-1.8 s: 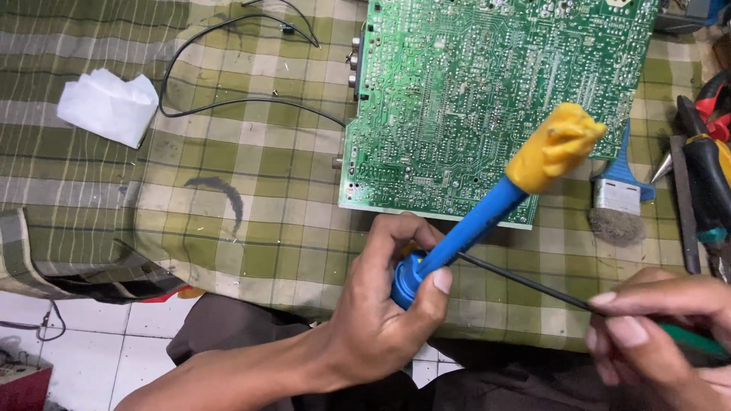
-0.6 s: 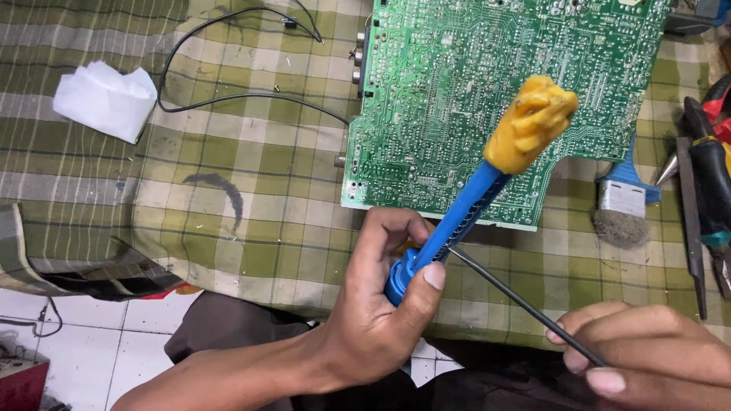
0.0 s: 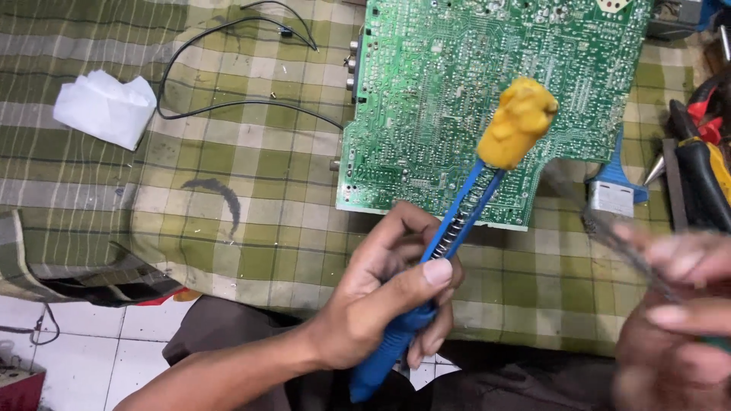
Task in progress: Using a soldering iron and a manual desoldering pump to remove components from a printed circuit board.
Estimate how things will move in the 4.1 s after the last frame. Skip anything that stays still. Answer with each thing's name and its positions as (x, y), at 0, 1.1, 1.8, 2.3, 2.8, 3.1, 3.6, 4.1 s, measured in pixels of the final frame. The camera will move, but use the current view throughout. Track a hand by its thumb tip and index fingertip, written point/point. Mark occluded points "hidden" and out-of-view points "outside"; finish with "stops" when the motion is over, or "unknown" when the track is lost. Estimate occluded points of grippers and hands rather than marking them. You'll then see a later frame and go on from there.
blue desoldering pump with yellow cap: (445, 245) (495, 280) (436, 243) (439, 242) (437, 240) (434, 244) (423, 253) (423, 256)
green-handled screwdriver: (662, 288) (686, 325) (589, 355) (567, 366) (546, 370) (519, 382) (532, 381) (530, 389)
left hand: (442, 270)/(434, 253) (475, 319)/(465, 299) (423, 284)/(419, 271) (424, 286)/(419, 268) (421, 284)/(413, 270) (418, 290)/(410, 275) (410, 302)/(400, 282) (410, 306)/(400, 286)
right hand: (664, 342)/(703, 267) (712, 332)/(667, 310) (607, 361)/(568, 376) (580, 406)/(569, 356) (563, 400)/(545, 354) outside/(519, 369) (557, 403)/(536, 354) (547, 408)/(531, 358)

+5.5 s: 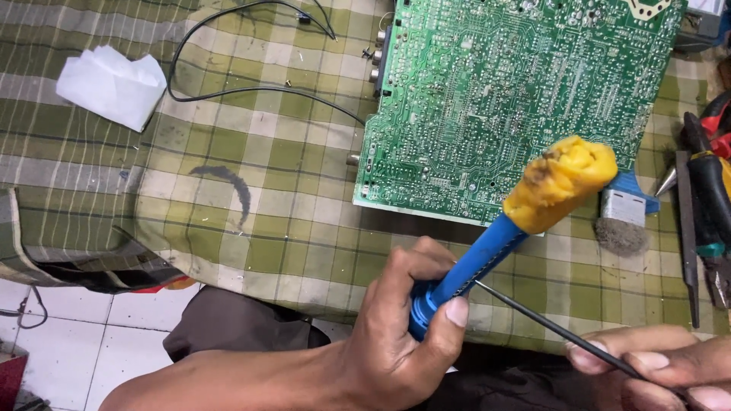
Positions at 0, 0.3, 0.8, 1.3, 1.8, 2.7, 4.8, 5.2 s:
blue desoldering pump with yellow cap: (477, 258) (485, 262) (486, 272) (483, 265) (477, 255) (462, 232) (479, 233) (484, 238)
green-handled screwdriver: (623, 365) (625, 346) (631, 372) (611, 379) (627, 334) (563, 355) (622, 357) (617, 363)
left hand: (460, 305)/(444, 285) (461, 309)/(447, 288) (460, 312)/(448, 290) (459, 307)/(446, 287) (458, 306)/(448, 289) (450, 286)/(443, 273) (457, 285)/(453, 267) (460, 287)/(453, 266)
right hand: (646, 369)/(587, 359) (690, 353)/(639, 343) (635, 371)/(599, 377) (629, 382)/(574, 366) (658, 357)/(683, 335) outside/(556, 359) (682, 404)/(620, 334) (688, 394)/(615, 339)

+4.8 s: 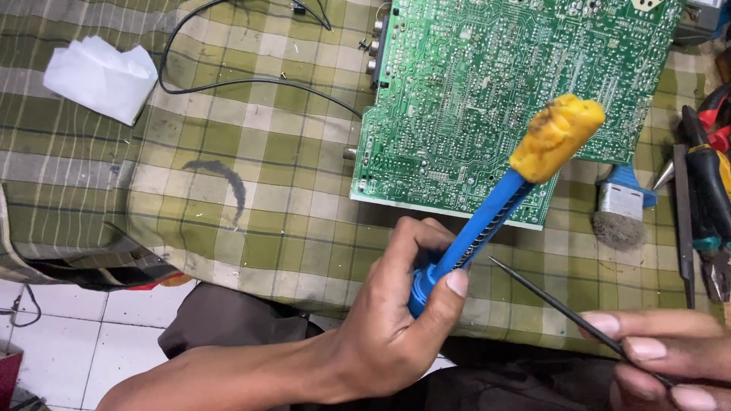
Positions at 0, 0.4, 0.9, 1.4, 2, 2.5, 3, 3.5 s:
blue desoldering pump with yellow cap: (481, 226) (486, 231) (491, 232) (492, 235) (489, 234) (474, 225) (465, 219) (479, 222)
green-handled screwdriver: (623, 351) (616, 355) (603, 361) (606, 354) (610, 354) (564, 360) (553, 355) (527, 354)
right hand: (683, 397)/(620, 327) (687, 387)/(615, 332) (670, 396)/(599, 349) (657, 386)/(603, 342) (683, 388)/(615, 344) outside/(566, 357) outside/(543, 353) (540, 396)/(527, 352)

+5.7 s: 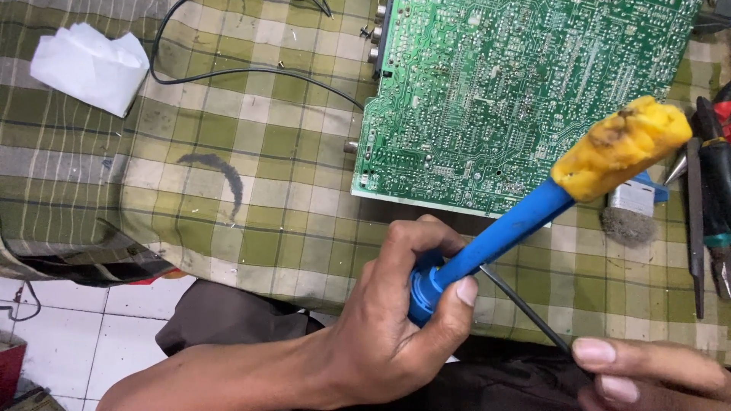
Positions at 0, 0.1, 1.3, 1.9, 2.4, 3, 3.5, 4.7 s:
blue desoldering pump with yellow cap: (503, 233) (498, 231) (493, 229) (488, 221) (489, 214) (501, 214) (508, 221) (472, 198)
green-handled screwdriver: hidden (582, 357) (570, 353) (526, 346) (531, 338) (541, 334) (671, 313) outside
left hand: (467, 289)/(456, 250) (464, 287)/(453, 249) (460, 284)/(451, 251) (461, 282)/(447, 248) (467, 273)/(449, 246) (482, 257)/(473, 231) (488, 266)/(479, 240) (462, 251)/(451, 234)

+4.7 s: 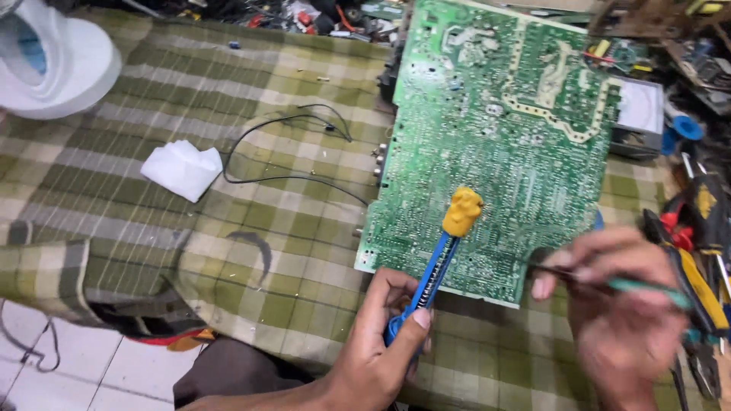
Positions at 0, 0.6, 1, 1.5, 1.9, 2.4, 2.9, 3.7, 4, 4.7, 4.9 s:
blue desoldering pump with yellow cap: (434, 274) (415, 266) (419, 267) (422, 268) (421, 265) (429, 262) (445, 277) (432, 268) (431, 270) (421, 263) (422, 266)
green-handled screwdriver: (600, 281) (558, 349) (540, 357) (527, 361) (499, 362) (475, 371) (523, 352) (520, 362) (502, 349) (512, 359) (506, 358)
left hand: (425, 311)/(421, 300) (408, 302)/(405, 288) (410, 307)/(406, 291) (413, 308)/(409, 294) (412, 302)/(409, 289) (419, 298)/(416, 290) (431, 303)/(426, 300) (419, 302)/(417, 293) (417, 306)/(416, 292) (389, 299)/(403, 286) (392, 303)/(402, 287)
right hand: (642, 287)/(584, 284) (597, 365)/(559, 342) outside/(560, 375) (547, 401)/(521, 341) (509, 410)/(493, 355) (486, 401)/(466, 350) (544, 406)/(502, 358) (536, 366)/(497, 304) (511, 410)/(471, 325) (522, 387)/(492, 318) (509, 385)/(478, 316)

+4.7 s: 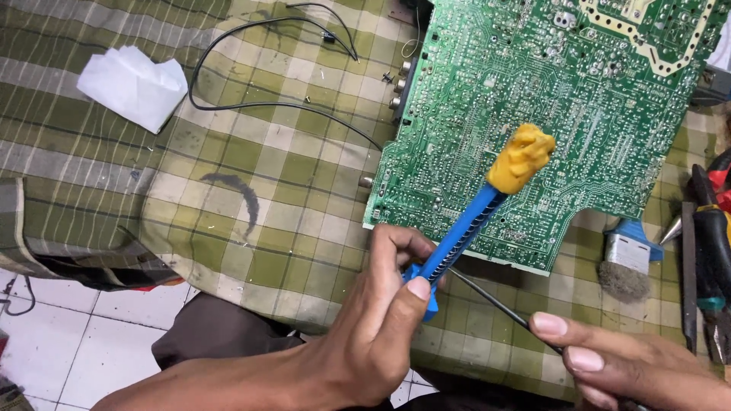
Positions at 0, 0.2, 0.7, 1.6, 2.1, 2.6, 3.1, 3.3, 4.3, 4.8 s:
blue desoldering pump with yellow cap: (461, 231) (461, 234) (462, 234) (462, 229) (465, 241) (466, 247) (468, 248) (467, 248) (467, 234) (445, 214)
green-handled screwdriver: (560, 348) (556, 349) (559, 347) (526, 343) (550, 356) (553, 356) (557, 364) (556, 361) (507, 338) (555, 335)
left hand: (419, 281)/(430, 256) (421, 283)/(428, 257) (425, 280)/(429, 258) (431, 280)/(429, 254) (431, 292)/(430, 261) (433, 298)/(430, 266) (432, 298)/(428, 266) (433, 298)/(431, 266) (437, 280)/(434, 253) (427, 270)/(418, 240)
right hand: (567, 379)/(540, 299) (553, 378)/(525, 297) outside/(565, 340) (534, 388)/(524, 350) (579, 390)/(564, 343) (586, 387)/(558, 339) (585, 388)/(560, 341) (591, 389)/(570, 350) (521, 389)/(499, 325) (554, 371)/(560, 327)

